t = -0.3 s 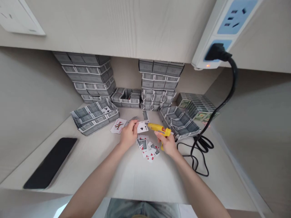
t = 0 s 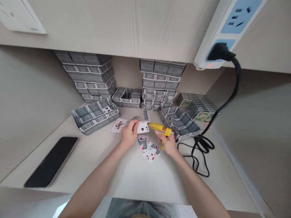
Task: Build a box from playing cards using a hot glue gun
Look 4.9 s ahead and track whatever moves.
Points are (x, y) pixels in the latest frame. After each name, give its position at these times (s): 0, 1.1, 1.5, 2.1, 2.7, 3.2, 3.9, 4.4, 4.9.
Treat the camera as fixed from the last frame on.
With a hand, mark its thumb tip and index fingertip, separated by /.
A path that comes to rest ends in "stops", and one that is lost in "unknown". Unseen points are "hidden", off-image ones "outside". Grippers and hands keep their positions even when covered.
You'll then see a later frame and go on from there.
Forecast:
yellow hot glue gun: (160, 128) (152, 128) (154, 124) stops
folded two of clubs card: (143, 127) (140, 123) (140, 126) (142, 127) (142, 127) (142, 127) (146, 131) (148, 132) (148, 135)
small cut card piece with red pip: hidden hidden hidden hidden hidden (148, 132) (156, 129) stops
left hand: (138, 125)/(139, 123) (134, 122)/(134, 120) (137, 124)/(137, 121) (139, 124)/(139, 122) (139, 124)/(139, 122) (139, 124)/(139, 122) (144, 127)/(144, 127) (145, 128)/(145, 127) (144, 127)/(150, 129)
right hand: (157, 132)/(158, 137) (157, 138)/(152, 133) (147, 143)/(142, 136) (152, 138)/(148, 136) (146, 141)/(144, 141) (152, 133)/(151, 134) (157, 129)/(159, 128) stops

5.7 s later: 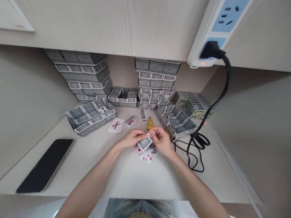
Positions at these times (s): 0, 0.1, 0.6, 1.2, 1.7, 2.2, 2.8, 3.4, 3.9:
yellow hot glue gun: (150, 124) (150, 124) (150, 124) (150, 124) (150, 124) (150, 124) (150, 124) (152, 129) (154, 131)
folded two of clubs card: (145, 143) (146, 144) (146, 140) (149, 139) (147, 141) (145, 134) hidden hidden hidden
small cut card piece with red pip: (151, 133) (151, 133) (149, 128) (146, 127) (145, 128) (143, 122) hidden hidden hidden
left hand: (149, 136)/(144, 141) (150, 136)/(144, 142) (149, 131)/(148, 137) (149, 134)/(145, 142) (148, 134)/(143, 144) (143, 129)/(141, 139) (129, 122)/(129, 120) (129, 119)/(130, 120) (134, 122)/(133, 124)
right hand: (150, 133)/(150, 133) (150, 133)/(151, 133) (152, 131)/(148, 128) (152, 132)/(151, 137) (149, 134)/(148, 138) (147, 136)/(148, 138) (162, 127)/(160, 122) (156, 134)/(155, 125) (149, 135)/(152, 136)

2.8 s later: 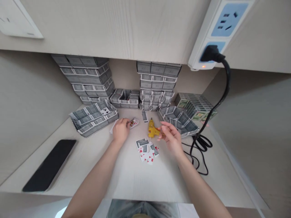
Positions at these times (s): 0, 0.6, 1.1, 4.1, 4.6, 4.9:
folded hearts face card: (134, 123) (133, 120) (138, 123) (140, 126) (136, 122) (136, 123)
left hand: (130, 123)/(130, 122) (131, 121)/(132, 121) (136, 123)/(134, 125) (135, 125)/(138, 123) (131, 123)/(133, 121) (131, 122)/(133, 121)
right hand: (163, 129)/(161, 123) (158, 136)/(156, 126) (151, 136)/(154, 138) (152, 133)/(155, 136) (156, 139)/(155, 130) (158, 137)/(152, 131)

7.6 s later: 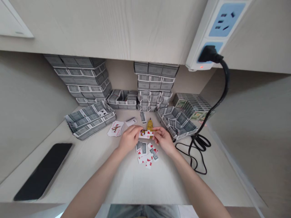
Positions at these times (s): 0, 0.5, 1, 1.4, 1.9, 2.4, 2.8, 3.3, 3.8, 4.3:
folded hearts face card: (144, 134) (146, 135) (147, 136) (146, 137) (146, 142) (148, 145) (148, 148) (149, 150) (151, 149) (151, 147)
small cut card piece with heart: (150, 133) (152, 133) (153, 132) (152, 132) (154, 133) (152, 139) (152, 141) (152, 141) (153, 139) (154, 139)
left hand: (139, 131)/(144, 130) (142, 132)/(146, 131) (145, 131)/(144, 133) (144, 129)/(144, 130) (149, 136)/(148, 137) (151, 139)/(149, 142) (152, 143)/(149, 147) stops
right hand: (153, 132)/(154, 130) (155, 131)/(156, 129) (156, 130)/(156, 129) (155, 131)/(154, 127) (152, 134)/(152, 133) (152, 134)/(154, 137) (152, 137)/(153, 139) (152, 137)/(154, 139) (153, 135)/(154, 137) (155, 134)/(154, 135)

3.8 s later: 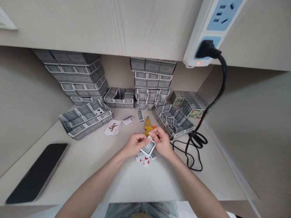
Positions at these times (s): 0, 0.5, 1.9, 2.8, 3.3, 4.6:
folded hearts face card: (148, 148) (148, 146) (167, 111) hidden hidden hidden
folded black-suit number card: (129, 121) (129, 121) (129, 121) (133, 123) (127, 119) (134, 126)
left hand: (151, 141)/(145, 147) (149, 140)/(144, 146) (144, 133)/(147, 135) (131, 122)/(131, 126) (124, 118)/(125, 121) (131, 124)/(131, 127)
right hand: (150, 134)/(151, 136) (152, 133)/(151, 134) (172, 116)/(170, 115) (152, 133)/(149, 124) (153, 134)/(151, 127) unknown

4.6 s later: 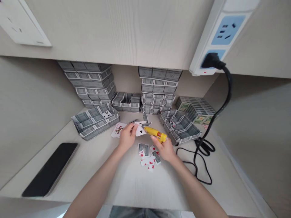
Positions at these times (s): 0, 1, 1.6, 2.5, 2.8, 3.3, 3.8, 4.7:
folded black-suit number card: (140, 129) (137, 124) (137, 128) (152, 136) (152, 140) (143, 132) (144, 135) (146, 136)
small cut card piece with red heart: hidden hidden hidden (161, 132) (155, 133) (142, 121) (145, 126) (147, 126)
left hand: (138, 127)/(137, 129) (134, 123)/(134, 127) (134, 128)/(138, 123) (146, 136)/(153, 133) (152, 139)/(151, 135) (142, 128)/(142, 129) (144, 131)/(141, 133) (147, 132)/(144, 134)

